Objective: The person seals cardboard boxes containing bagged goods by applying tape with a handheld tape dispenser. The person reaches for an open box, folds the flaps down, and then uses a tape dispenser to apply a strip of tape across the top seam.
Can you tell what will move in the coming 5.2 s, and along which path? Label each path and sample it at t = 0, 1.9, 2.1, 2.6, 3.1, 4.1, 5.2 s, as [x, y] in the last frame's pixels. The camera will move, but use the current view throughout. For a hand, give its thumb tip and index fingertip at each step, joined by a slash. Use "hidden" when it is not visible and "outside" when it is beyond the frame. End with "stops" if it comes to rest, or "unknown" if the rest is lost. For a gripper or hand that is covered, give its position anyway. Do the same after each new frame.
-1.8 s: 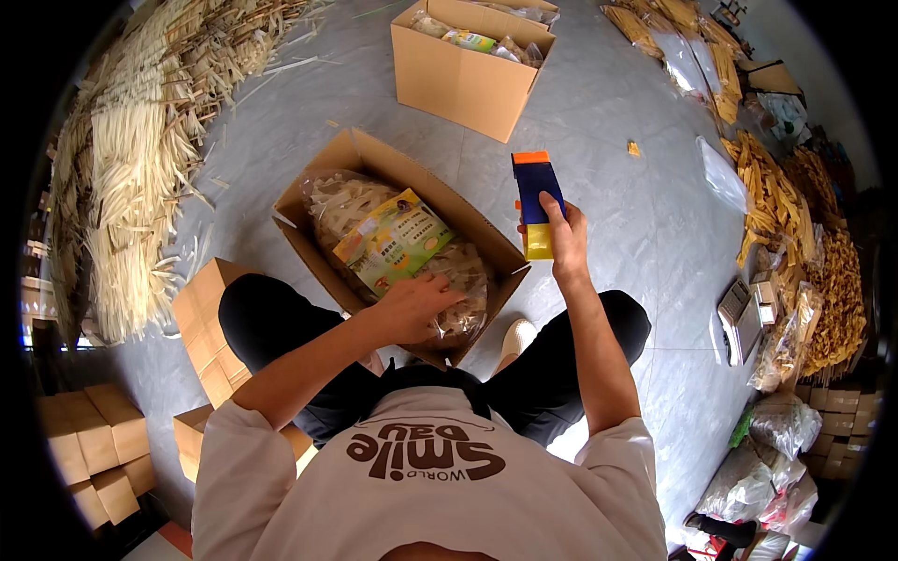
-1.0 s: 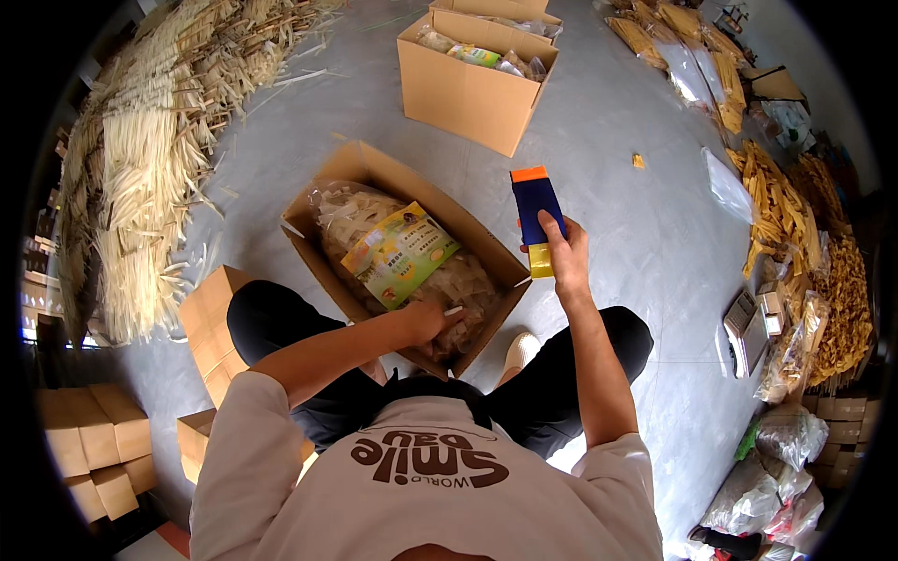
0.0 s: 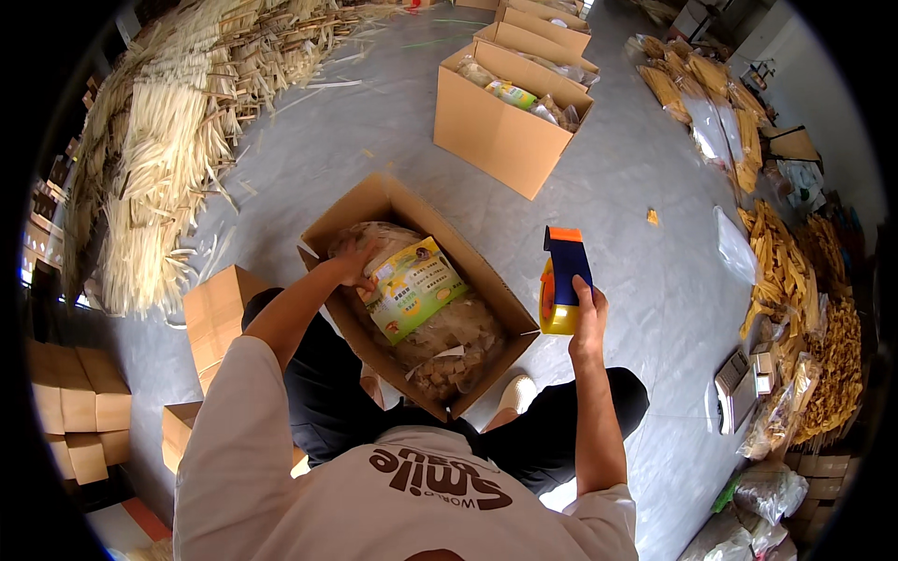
blue and orange tape dispenser: [564, 279] [543, 382] [516, 382] [561, 376] [511, 379] [448, 331] [454, 332]
clear bag of dried goods with yellow-green label: [417, 297] [386, 288] [387, 300] [401, 301] [386, 305] [369, 270] [369, 270]
left hand: [368, 293]/[376, 235] [319, 227]/[310, 223] [330, 214]/[326, 192] [450, 390]/[479, 345] [445, 363]/[465, 329] [345, 325]/[358, 280] [404, 328]/[390, 258]
right hand: [581, 277]/[565, 277] [509, 383]/[533, 379] [489, 384]/[511, 387] [567, 386]/[560, 379] [526, 386]/[515, 384] [453, 334]/[448, 337] [460, 333]/[459, 341]

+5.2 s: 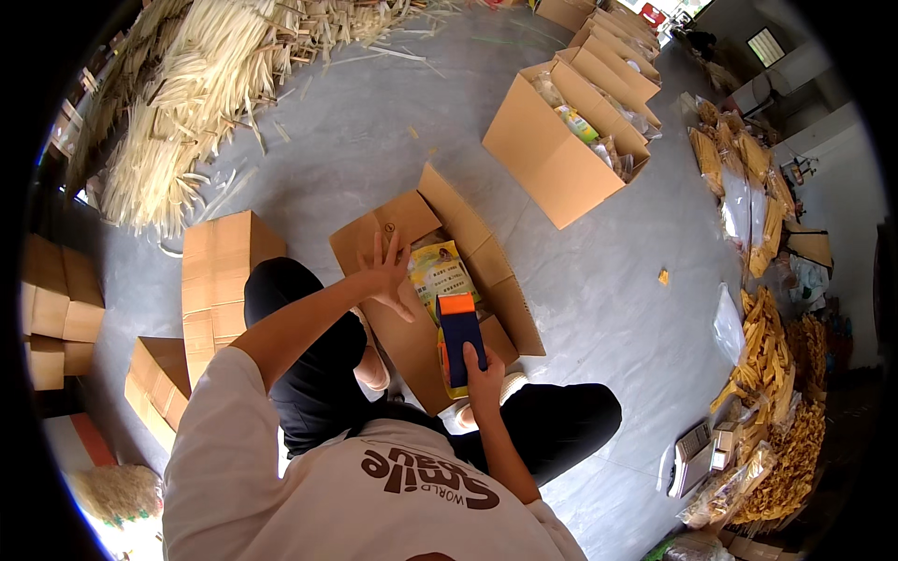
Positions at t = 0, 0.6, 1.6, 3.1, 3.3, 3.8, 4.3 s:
blue and orange tape dispenser: [459, 342] [520, 287] [556, 249] [459, 294] [528, 225] [483, 232] [414, 263]
brown cardboard box: [434, 292] [427, 295] [424, 300] [426, 303] [423, 302] [425, 309] [428, 310]
left hand: [407, 323]/[409, 248] [409, 329]/[411, 250] [413, 294]/[423, 279] [392, 217]/[397, 209] [384, 219]/[392, 212] [383, 221]/[382, 228] [388, 223]/[389, 230]
right hand: [466, 345]/[461, 352] [556, 277]/[540, 271] [586, 246]/[570, 235] [479, 296]/[470, 301] [566, 226]/[543, 222] [517, 215]/[497, 215] [430, 263]/[423, 266]

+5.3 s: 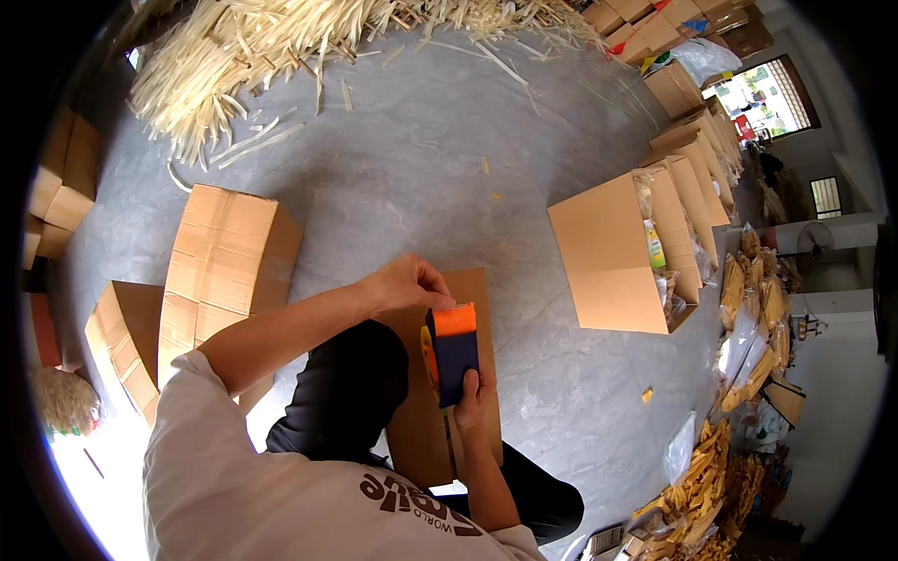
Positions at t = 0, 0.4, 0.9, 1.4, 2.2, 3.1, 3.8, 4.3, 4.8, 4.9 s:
blue and orange tape dispenser: [450, 353] [448, 349] [450, 352] [448, 351] [445, 364] [446, 363] [453, 437] [455, 480] [472, 385] [475, 379]
brown cardboard box: [438, 379] [438, 379] [438, 379] [438, 379] [438, 379] [438, 379] [438, 383] [442, 382] [430, 286] [431, 280]
left hand: [451, 308]/[446, 304] [441, 284]/[436, 290] [453, 302]/[444, 300] [449, 285]/[440, 292] [414, 217]/[409, 214] [406, 269]/[402, 250] [479, 319]/[473, 310] [414, 320]/[478, 306] [456, 310]/[485, 280] [461, 312]/[487, 284]
right hand: [468, 370]/[457, 357] [467, 366]/[456, 354] [468, 368]/[454, 360] [466, 368]/[455, 357] [448, 390]/[455, 375] [453, 382]/[456, 371] [459, 450]/[461, 441] [460, 488]/[460, 493] [484, 388]/[480, 396] [483, 382]/[481, 387]

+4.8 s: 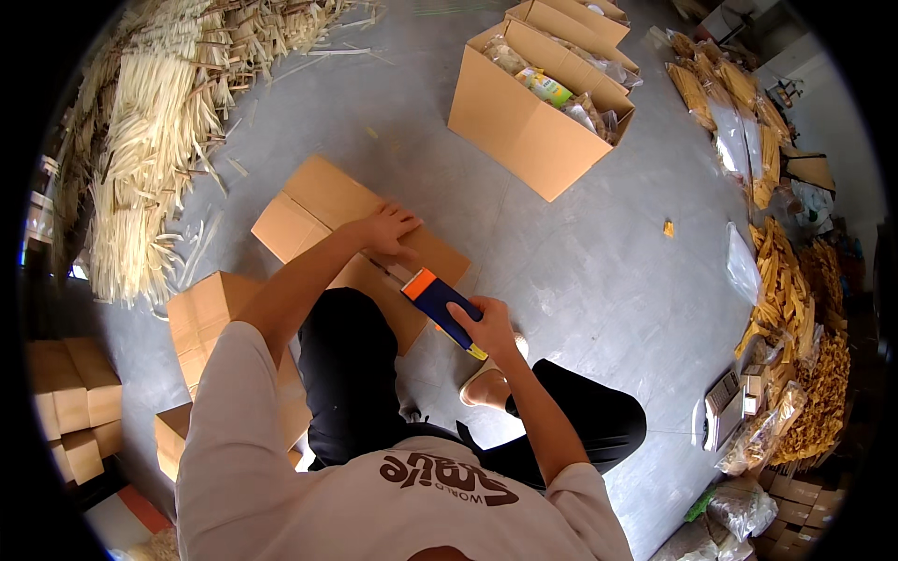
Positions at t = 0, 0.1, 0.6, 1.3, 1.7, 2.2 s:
blue and orange tape dispenser: [445, 310] [442, 302] [468, 324] [478, 331] [473, 349] [521, 289]
brown cardboard box: [361, 252] [358, 247] [355, 249] [361, 249] [357, 254] [384, 270]
left hand: [405, 258]/[416, 219] [411, 257]/[420, 220] [395, 278]/[408, 234] [393, 278]/[407, 235] [290, 205]/[258, 198] [297, 306]/[280, 308]
right hand: [453, 306]/[464, 316] [446, 301]/[458, 307] [474, 326]/[484, 327] [465, 323]/[486, 330] [475, 336]/[483, 355] [542, 291]/[532, 301]

